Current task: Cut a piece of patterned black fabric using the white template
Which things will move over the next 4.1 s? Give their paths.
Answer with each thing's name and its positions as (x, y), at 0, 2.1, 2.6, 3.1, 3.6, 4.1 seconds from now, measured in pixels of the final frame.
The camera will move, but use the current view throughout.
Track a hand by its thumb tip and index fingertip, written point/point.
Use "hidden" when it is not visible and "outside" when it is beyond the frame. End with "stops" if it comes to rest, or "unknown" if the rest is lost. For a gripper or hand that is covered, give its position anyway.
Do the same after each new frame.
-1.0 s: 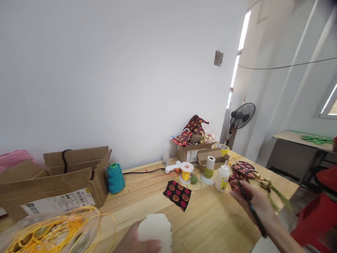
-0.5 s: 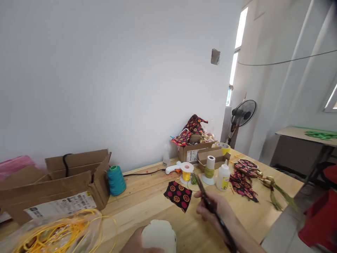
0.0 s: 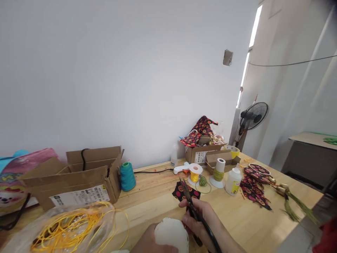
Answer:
black-handled scissors: (196, 214) (269, 208) (229, 212) (229, 199) stops
small patterned black fabric piece: (185, 193) (185, 193) (185, 193) (181, 189) (173, 195) (174, 204)
right hand: (180, 217)/(182, 207) (245, 202)/(240, 191) (245, 218)/(225, 209) (191, 198)/(188, 202) (177, 211)/(178, 216) (174, 191)/(178, 203)

